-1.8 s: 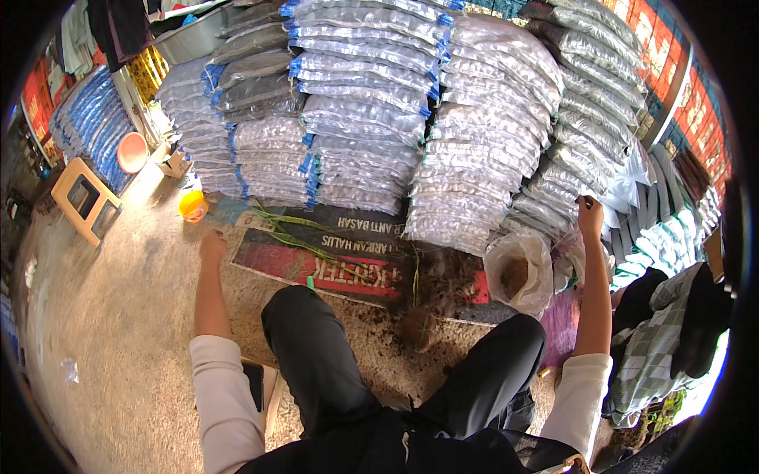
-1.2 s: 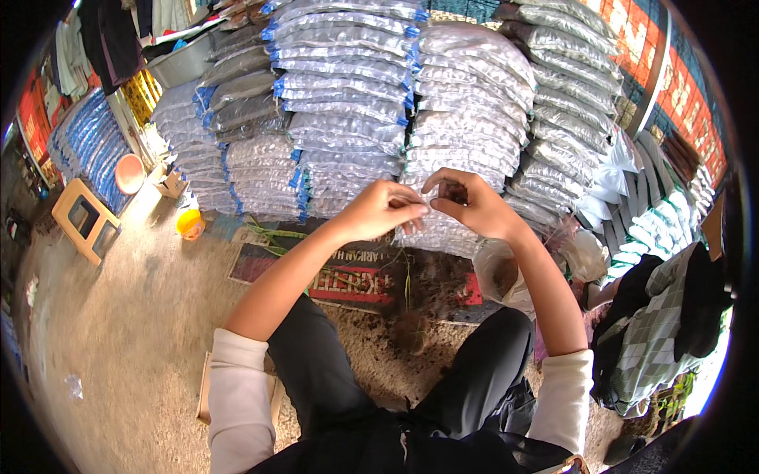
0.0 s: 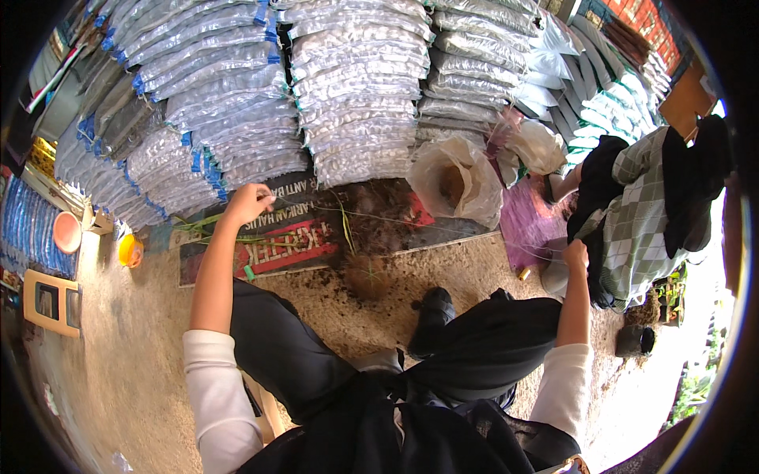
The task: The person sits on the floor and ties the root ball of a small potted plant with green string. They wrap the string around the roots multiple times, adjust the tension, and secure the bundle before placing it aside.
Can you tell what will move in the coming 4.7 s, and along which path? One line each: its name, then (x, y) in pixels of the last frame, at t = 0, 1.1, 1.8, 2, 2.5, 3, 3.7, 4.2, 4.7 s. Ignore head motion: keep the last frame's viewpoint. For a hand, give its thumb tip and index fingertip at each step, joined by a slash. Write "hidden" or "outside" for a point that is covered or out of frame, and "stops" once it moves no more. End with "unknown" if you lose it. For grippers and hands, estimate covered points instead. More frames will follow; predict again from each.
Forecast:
thin pale string: (421, 225) (420, 211) (380, 233) (382, 231) (380, 246) (368, 256) (367, 263) (423, 253) (370, 270)
left hand: (277, 197)/(274, 201) (357, 208)/(352, 207) (360, 233)/(358, 231) (335, 238)/(333, 237) (374, 250)/(373, 246) (341, 259)/(334, 254) (336, 280)/(331, 277) (343, 281)/(338, 276) (345, 285)/(338, 279)
right hand: (565, 248)/(570, 244) (486, 219)/(485, 215) (402, 235)/(401, 236) (429, 232)/(431, 227) (384, 250)/(376, 251) (396, 256)/(396, 252) (398, 245)/(398, 244) (502, 240)/(505, 237) (396, 264)/(399, 255)

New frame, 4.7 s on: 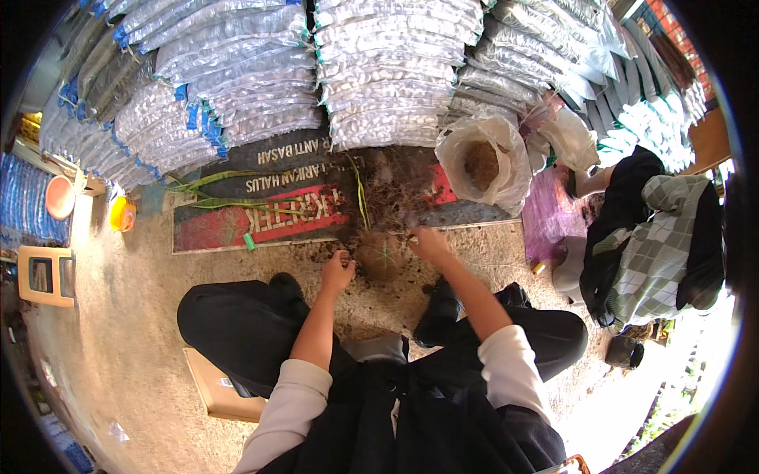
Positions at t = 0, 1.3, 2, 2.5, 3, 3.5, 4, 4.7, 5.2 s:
plant with coir-wrapped root ball: (382, 256) (380, 255) (380, 254) (380, 212) (313, 117) (305, 157) (301, 137) (315, 145) (347, 157)
thin pale string: (382, 246) hidden hidden hidden hidden hidden hidden hidden (471, 190)
left hand: (353, 261)/(346, 252) (382, 256)/(351, 256) (384, 252)/(361, 257) (361, 204)/(355, 200) (306, 109)/(321, 100) (284, 144)/(309, 134) (298, 144)/(331, 136) (357, 173)/(352, 146) (362, 178)/(349, 144)
right hand: (411, 244)/(415, 233) (398, 268)/(402, 264) (399, 265)/(401, 258) (422, 231)/(423, 221) (442, 179)/(440, 166) (408, 242)/(398, 226) (348, 182)/(337, 161) (365, 168)/(353, 140) (416, 117)/(405, 105)

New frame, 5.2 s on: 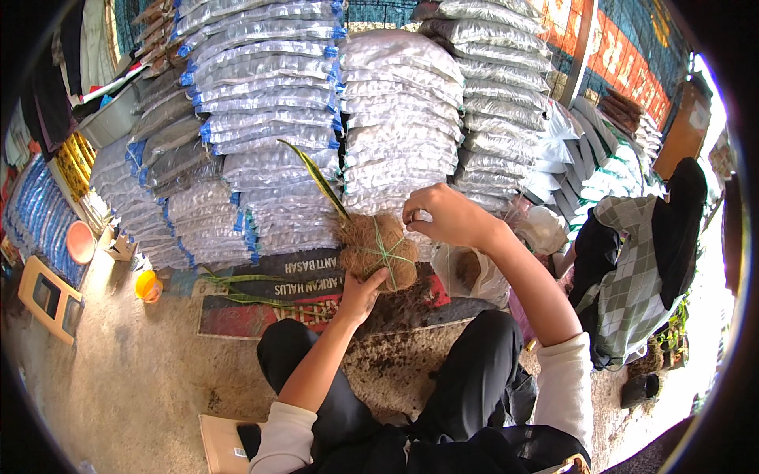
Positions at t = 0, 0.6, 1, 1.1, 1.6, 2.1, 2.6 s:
plant with coir-wrapped root ball: (378, 251) (388, 256) (388, 256) (386, 256) (374, 250) (361, 245) (366, 246)
thin pale string: (448, 261) (405, 217) (396, 214) (397, 220) hidden hidden hidden
left hand: (384, 268)/(374, 249) (391, 274)/(381, 253) (381, 273)/(376, 253) (377, 273)/(377, 254) (372, 263)/(367, 248) (362, 254)/(356, 247) (360, 253)/(359, 247)
right hand: (416, 225)/(410, 220) (404, 215)/(401, 208) (403, 211)/(403, 205) (403, 216)/(401, 211) (389, 254)/(383, 246) (383, 270)/(382, 271) (387, 271)/(384, 264)

